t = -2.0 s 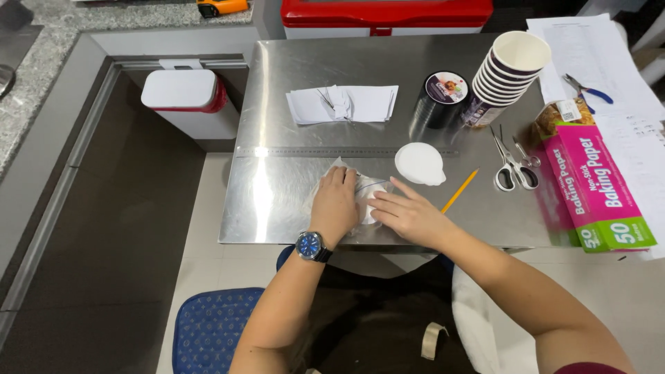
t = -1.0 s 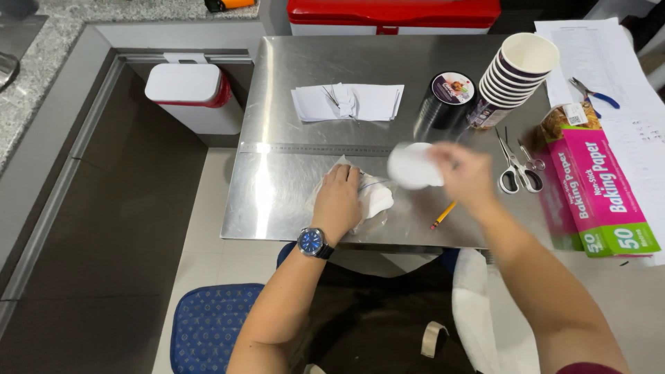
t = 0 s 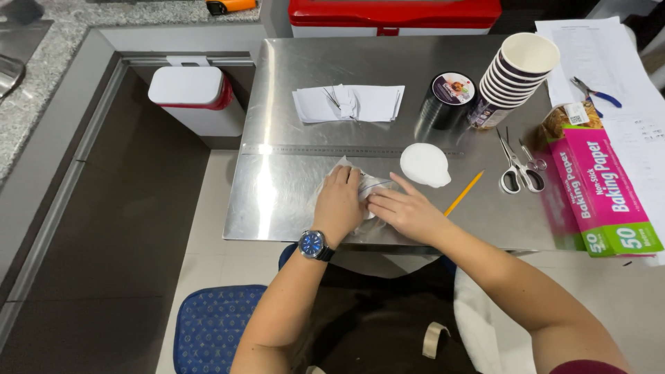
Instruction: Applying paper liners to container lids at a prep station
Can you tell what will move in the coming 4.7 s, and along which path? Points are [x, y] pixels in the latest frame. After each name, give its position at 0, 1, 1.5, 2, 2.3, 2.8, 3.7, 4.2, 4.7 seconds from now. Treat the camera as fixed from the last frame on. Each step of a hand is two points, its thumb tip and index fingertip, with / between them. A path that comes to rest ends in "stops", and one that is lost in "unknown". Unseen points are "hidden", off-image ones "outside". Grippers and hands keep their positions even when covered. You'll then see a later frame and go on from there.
right hand: [374, 213]/[369, 208] [373, 216]/[371, 214] [379, 214]/[373, 211] [384, 221]/[378, 218] [383, 229]/[376, 212] [407, 193]/[403, 193] [394, 209]/[389, 205] [385, 219]/[377, 215] [383, 214]/[375, 210]

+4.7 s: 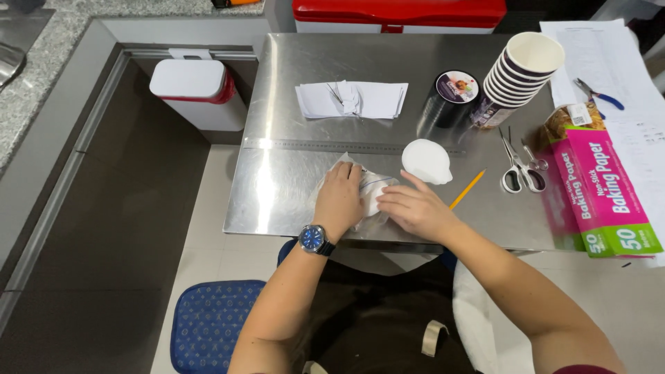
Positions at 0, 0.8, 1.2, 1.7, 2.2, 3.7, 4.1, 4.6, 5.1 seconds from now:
clear zip bag of paper liners: [366, 192] [366, 194] [365, 192] [364, 191] [366, 187] [377, 197] [357, 208] [371, 200] [378, 77]
left hand: [360, 201]/[357, 169] [360, 202]/[358, 169] [361, 201]/[358, 169] [359, 201]/[357, 169] [364, 206]/[362, 170] [385, 203]/[355, 169] [358, 185]/[348, 173] [353, 164]/[354, 174] [342, 194]/[317, 169]
right hand: [385, 211]/[377, 207] [426, 174]/[423, 168] [399, 205]/[396, 187] [379, 203]/[376, 200] [382, 206]/[375, 188] [376, 172]/[372, 163] [356, 169]/[351, 162] [392, 195]/[390, 184] [410, 69]/[407, 66]

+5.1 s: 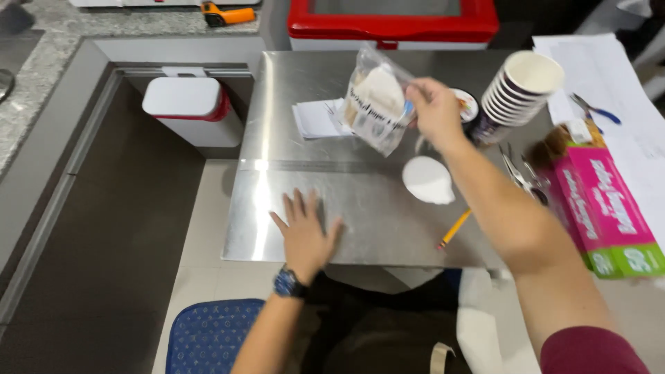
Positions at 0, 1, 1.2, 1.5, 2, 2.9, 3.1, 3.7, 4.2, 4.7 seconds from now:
clear zip bag of paper liners: [376, 101] [286, 86] stops
left hand: [343, 219]/[316, 192] [343, 219]/[326, 203] [343, 219]/[326, 202] [344, 224]/[328, 204] [335, 218]/[326, 206] [334, 220]/[324, 206] stops
right hand: [407, 90]/[404, 87] [300, 65]/[298, 70] [301, 55]/[306, 49] [331, 44]/[328, 39] [489, 192]/[479, 190] [498, 138]/[523, 124] [526, 102]/[544, 87] [417, 143]/[416, 124] [426, 138]/[424, 110] [426, 128]/[440, 84]

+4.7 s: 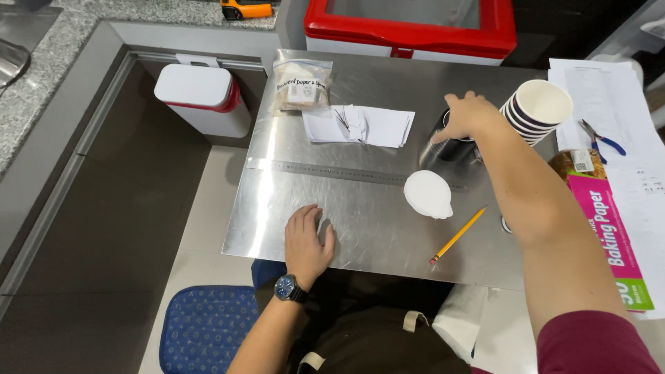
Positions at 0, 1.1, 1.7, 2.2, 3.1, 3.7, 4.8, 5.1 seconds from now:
black lid with printed label: [457, 121] [449, 130] [405, 164] [334, 215] [349, 216] [352, 220] [365, 234] [364, 233]
round white paper liner: hidden hidden hidden [424, 191] [425, 193] [352, 220] [367, 260] [365, 251]
left hand: [329, 226]/[320, 211] [454, 156]/[448, 123] [381, 165]/[412, 159] [328, 225]/[313, 212] [334, 221]/[329, 208] [340, 224]/[335, 210] [341, 234]/[352, 233] [337, 233]/[347, 224]
right hand: [430, 142]/[448, 99] [476, 125]/[472, 127] [431, 199]/[446, 179] [413, 209]/[419, 184] [427, 207]/[422, 202] [350, 212]/[347, 192] [378, 255]/[375, 261] [376, 246]/[378, 240]

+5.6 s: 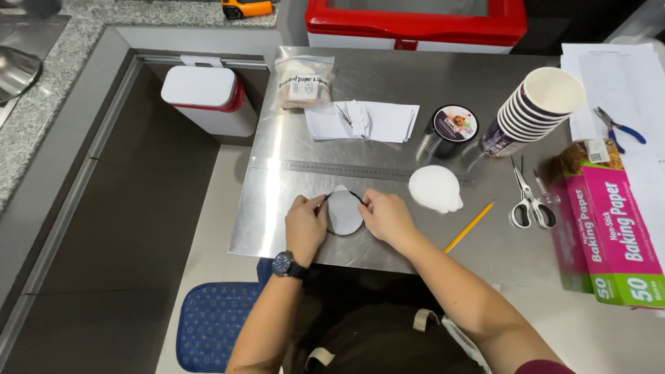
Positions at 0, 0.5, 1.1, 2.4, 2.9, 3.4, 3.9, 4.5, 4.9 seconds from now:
black lid with printed label: [455, 124] [455, 124] [453, 120] [359, 244] [366, 241] [376, 247] [373, 247] [376, 253] [371, 242]
round white paper liner: hidden hidden [426, 184] [420, 189] [397, 264] [376, 246] [381, 277] [385, 281] [372, 241]
left hand: [323, 203]/[324, 196] [323, 198]/[311, 185] [412, 250]/[416, 237] [345, 243]/[349, 236] [351, 238]/[361, 233] [365, 246]/[364, 234] [348, 241]/[368, 242] [351, 248]/[366, 246] [351, 245]/[354, 226]
right hand: [362, 209]/[366, 205] [401, 205]/[408, 179] [432, 153]/[460, 116] [430, 204]/[424, 197] [401, 244]/[392, 234] [374, 236]/[368, 207] [390, 264]/[390, 265] [397, 278]/[387, 281] [386, 238]/[387, 229]

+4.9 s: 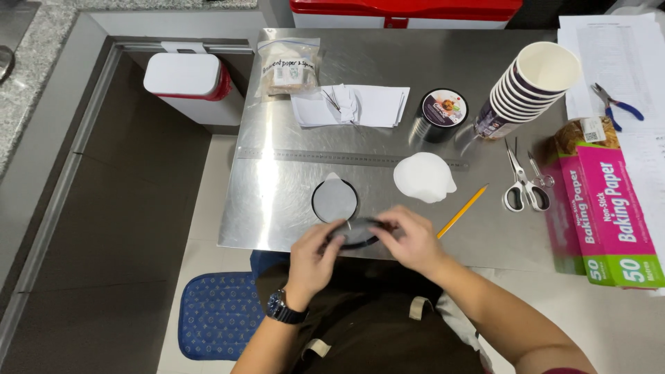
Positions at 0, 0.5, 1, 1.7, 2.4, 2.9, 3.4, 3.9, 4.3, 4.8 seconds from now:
black lid with printed label: [359, 233] [333, 205] [331, 200] stops
black lid with printed label: [444, 107] [444, 107] [444, 107] [439, 107] [364, 242] [367, 234] [362, 234] [352, 227] [362, 243] [356, 239]
round white paper liner: [359, 233] [333, 203] [331, 198] stops
round white paper liner: hidden hidden hidden [419, 176] [419, 176] [412, 181] [409, 181] [391, 236] [362, 239] [366, 261]
left hand: [338, 236]/[341, 217] [314, 199]/[314, 196] [313, 194]/[312, 193] [322, 222]/[328, 213] [356, 234]/[370, 228] [351, 243]/[360, 231] [352, 240]/[362, 236] [337, 219]/[343, 213] [350, 230]/[352, 224] [336, 241]/[350, 244]
right hand: [374, 228]/[375, 219] [353, 191]/[360, 198] [348, 188]/[357, 193] [418, 126]/[454, 83] [355, 274]/[373, 225] [412, 202]/[410, 184] [425, 195]/[406, 182] [407, 226]/[395, 202] [369, 231]/[353, 206] [381, 248]/[375, 243]

